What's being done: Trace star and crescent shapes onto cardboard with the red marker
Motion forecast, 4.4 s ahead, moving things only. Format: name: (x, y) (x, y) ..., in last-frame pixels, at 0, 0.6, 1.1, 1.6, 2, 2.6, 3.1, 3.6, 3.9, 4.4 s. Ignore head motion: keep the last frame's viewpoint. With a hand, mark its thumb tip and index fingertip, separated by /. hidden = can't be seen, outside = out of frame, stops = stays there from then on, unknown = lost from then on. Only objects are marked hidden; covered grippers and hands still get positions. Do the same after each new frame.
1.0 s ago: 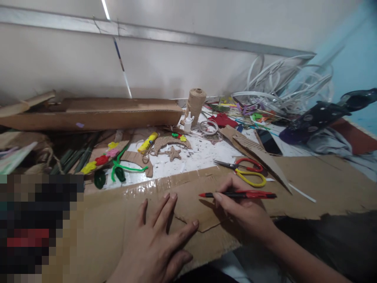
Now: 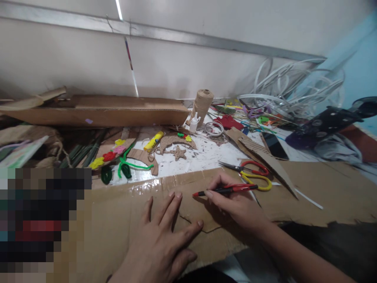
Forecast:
red and black marker pen: (226, 190) (222, 193) (221, 194) (219, 195) (224, 193) (235, 187) (238, 186) (238, 187) (238, 193) (239, 212)
right hand: (206, 192)/(211, 196) (202, 195)/(208, 201) (202, 196)/(207, 200) (201, 197)/(207, 204) (205, 194)/(210, 200) (216, 186)/(221, 192) (218, 184)/(225, 191) (218, 185)/(225, 191) (217, 190)/(224, 197) (213, 208)/(223, 216)

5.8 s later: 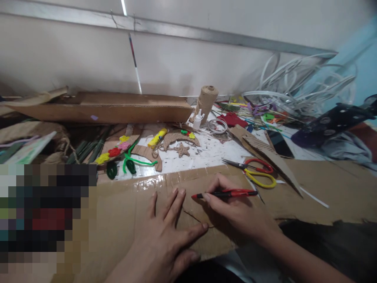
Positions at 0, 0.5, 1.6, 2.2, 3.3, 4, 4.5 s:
red and black marker pen: (225, 194) (233, 196) (242, 201) (259, 206) (262, 201) (237, 185) (259, 159)
small angular cardboard piece: (204, 203) (204, 203) (204, 203) (204, 203) (204, 203) (204, 203) (215, 176)
left hand: (186, 248)/(210, 223) (186, 248)/(209, 223) (186, 249)/(209, 225) (188, 245)/(209, 224) (188, 244)/(208, 224) (183, 242)/(208, 222) (180, 185)/(184, 164)
right hand: (206, 194)/(211, 200) (213, 196)/(217, 203) (218, 198)/(226, 207) (230, 200)/(240, 210) (236, 195)/(243, 204) (222, 188)/(220, 178) (236, 161)/(236, 156)

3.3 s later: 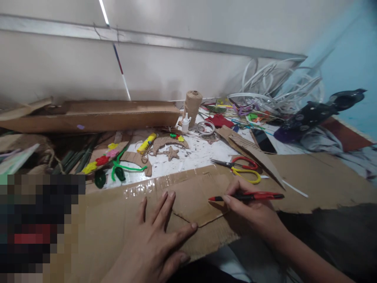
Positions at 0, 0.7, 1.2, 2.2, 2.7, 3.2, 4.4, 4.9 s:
red and black marker pen: (246, 197) (224, 185) (240, 158) (220, 151) (218, 161) (212, 171) (224, 150) (231, 147)
small angular cardboard piece: (196, 200) (196, 200) (198, 177) (183, 161) (181, 160) (181, 159) (186, 161) (196, 188)
left hand: (180, 248)/(197, 225) (175, 246)/(197, 223) (166, 189)/(169, 168) (168, 154)/(167, 157) (167, 154)/(166, 156) (167, 154)/(166, 156) (165, 155)/(162, 158) (179, 173)/(177, 173)
right hand: (222, 194)/(229, 202) (210, 189)/(208, 179) (219, 162)/(220, 157) (206, 149)/(204, 155) (203, 159)/(202, 167) (196, 175)/(196, 176) (204, 151)/(205, 144) (212, 140)/(209, 140)

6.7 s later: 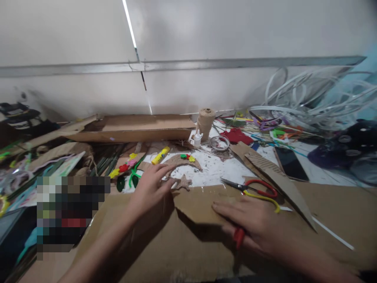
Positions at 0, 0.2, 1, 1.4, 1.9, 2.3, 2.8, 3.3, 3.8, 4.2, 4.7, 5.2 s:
red and black marker pen: (239, 235) (255, 184) (206, 201) (210, 177) hidden hidden hidden hidden hidden hidden hidden hidden
small angular cardboard piece: (204, 206) (207, 183) (186, 176) (181, 176) (185, 174) (187, 175) (189, 176) (191, 176) (189, 175) (188, 175) (190, 176) (193, 177)
left hand: (173, 178)/(177, 167) (170, 167)/(177, 162) (187, 170)/(167, 151) (179, 174)/(165, 149) (195, 179)/(176, 147) (198, 181)/(177, 148) (197, 185)/(179, 149) (199, 185)/(183, 149) (197, 184)/(184, 149) (198, 184)/(184, 150) (196, 189)/(184, 150) (198, 191)/(185, 153)
right hand: (226, 222)/(212, 211) (231, 177)/(232, 193) (194, 195)/(187, 182) (204, 177)/(200, 166) (189, 173)/(181, 173) (193, 175)/(182, 173) (198, 180)/(189, 183) (200, 177)/(194, 186) (196, 179)/(186, 182) (196, 180)/(184, 182) (196, 179)/(187, 184) (203, 184)/(202, 191)

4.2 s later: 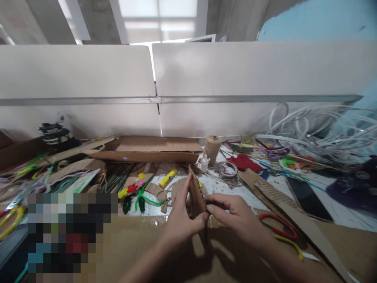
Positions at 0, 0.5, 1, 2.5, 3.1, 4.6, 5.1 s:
left hand: (208, 213)/(194, 173) (206, 217)/(194, 174) (208, 220)/(195, 177) (213, 223)/(203, 175) (213, 223)/(197, 175) (194, 190)/(188, 179) (215, 217)/(198, 177)
right hand: (206, 207)/(193, 208) (206, 207)/(197, 212) (213, 213)/(212, 221) (210, 220)/(219, 233) (215, 212)/(223, 223) (202, 213)/(192, 192) (209, 206)/(203, 184)

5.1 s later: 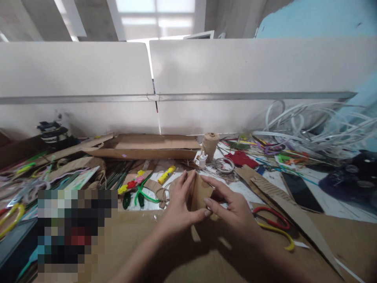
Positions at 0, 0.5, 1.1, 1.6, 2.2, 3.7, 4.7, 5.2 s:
small angular cardboard piece: (200, 197) (199, 189) (201, 192) (194, 194) (192, 193) (193, 191) (203, 187) (209, 188)
left hand: (211, 210)/(195, 172) (204, 200)/(199, 177) (206, 205)/(198, 180) (194, 192)/(182, 172) (197, 198)/(186, 175) (197, 204)/(192, 184) (201, 201)/(204, 190) (207, 211)/(208, 192)
right hand: (206, 199)/(200, 179) (210, 194)/(202, 180) (215, 194)/(205, 185) (210, 205)/(202, 191) (202, 205)/(194, 192) (204, 208)/(193, 196) (204, 199)/(201, 200) (208, 206)/(205, 204)

